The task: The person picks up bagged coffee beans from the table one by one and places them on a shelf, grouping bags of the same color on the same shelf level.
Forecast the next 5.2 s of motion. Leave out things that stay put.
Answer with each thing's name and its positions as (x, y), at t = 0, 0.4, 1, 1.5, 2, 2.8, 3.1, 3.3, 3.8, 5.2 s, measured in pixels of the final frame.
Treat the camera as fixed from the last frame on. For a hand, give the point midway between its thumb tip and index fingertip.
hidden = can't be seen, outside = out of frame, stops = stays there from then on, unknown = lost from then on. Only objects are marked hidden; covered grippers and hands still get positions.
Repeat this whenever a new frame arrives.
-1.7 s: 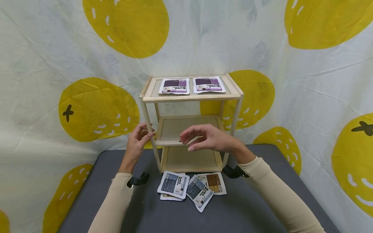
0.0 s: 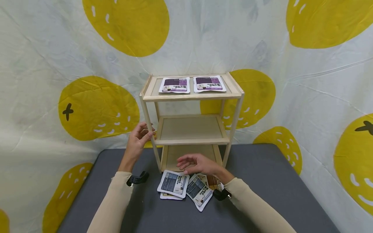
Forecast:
blue-gray and white coffee bag: (173, 184) (173, 184) (173, 184) (173, 185) (175, 186) (176, 181) (176, 177) (176, 176) (177, 166) (197, 126)
right hand: (184, 168) (183, 171) (179, 175) (178, 183) (179, 185) (180, 179) (181, 176) (182, 174) (186, 165) (205, 126)

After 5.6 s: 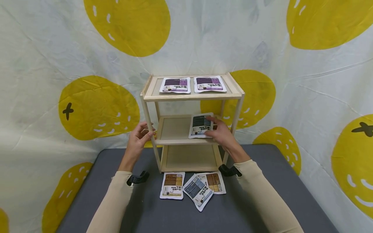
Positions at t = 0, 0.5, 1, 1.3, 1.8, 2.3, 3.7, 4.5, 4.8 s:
right hand: (209, 125) (211, 125) (214, 127) (214, 132) (215, 124) (205, 131) (195, 173) (200, 182) (202, 183)

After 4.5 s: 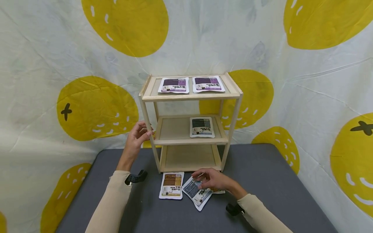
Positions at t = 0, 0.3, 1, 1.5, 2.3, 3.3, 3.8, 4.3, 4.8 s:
blue-gray and white coffee bag: (197, 192) (197, 192) (197, 192) (198, 193) (194, 182) (188, 164) (187, 155) (185, 147) (182, 137)
right hand: (199, 182) (201, 183) (199, 190) (199, 191) (199, 181) (197, 165) (195, 156) (193, 147) (191, 136)

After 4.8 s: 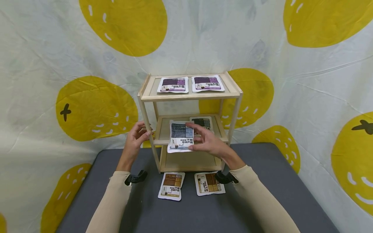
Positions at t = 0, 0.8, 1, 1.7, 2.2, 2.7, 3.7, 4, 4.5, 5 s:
blue-gray and white coffee bag: (181, 137) (180, 127) (180, 127) (178, 127) stops
right hand: (191, 136) (190, 126) (189, 124) (186, 124) (187, 123) (189, 126) (188, 146) (187, 153) (188, 164) (190, 169)

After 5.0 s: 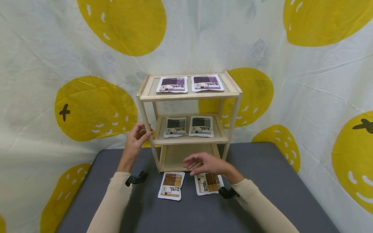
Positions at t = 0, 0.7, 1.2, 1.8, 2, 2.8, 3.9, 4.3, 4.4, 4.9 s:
orange-brown and white coffee bag: (209, 183) (209, 183) (209, 183) (207, 186) (207, 189) (204, 195) (203, 191) (203, 187) (202, 185) (201, 189)
right hand: (190, 169) (200, 175) (205, 178) (209, 185) (209, 187) (210, 188) (208, 188) (207, 184) stops

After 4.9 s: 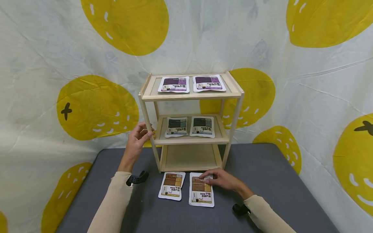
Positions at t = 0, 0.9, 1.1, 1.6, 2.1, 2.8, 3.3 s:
orange-brown and white coffee bag: (202, 190) (199, 184) (198, 186) (199, 175) (198, 166) (200, 158) (201, 157)
right hand: (206, 182) (203, 181) (203, 179) (205, 172) (205, 165) (207, 157) (208, 156)

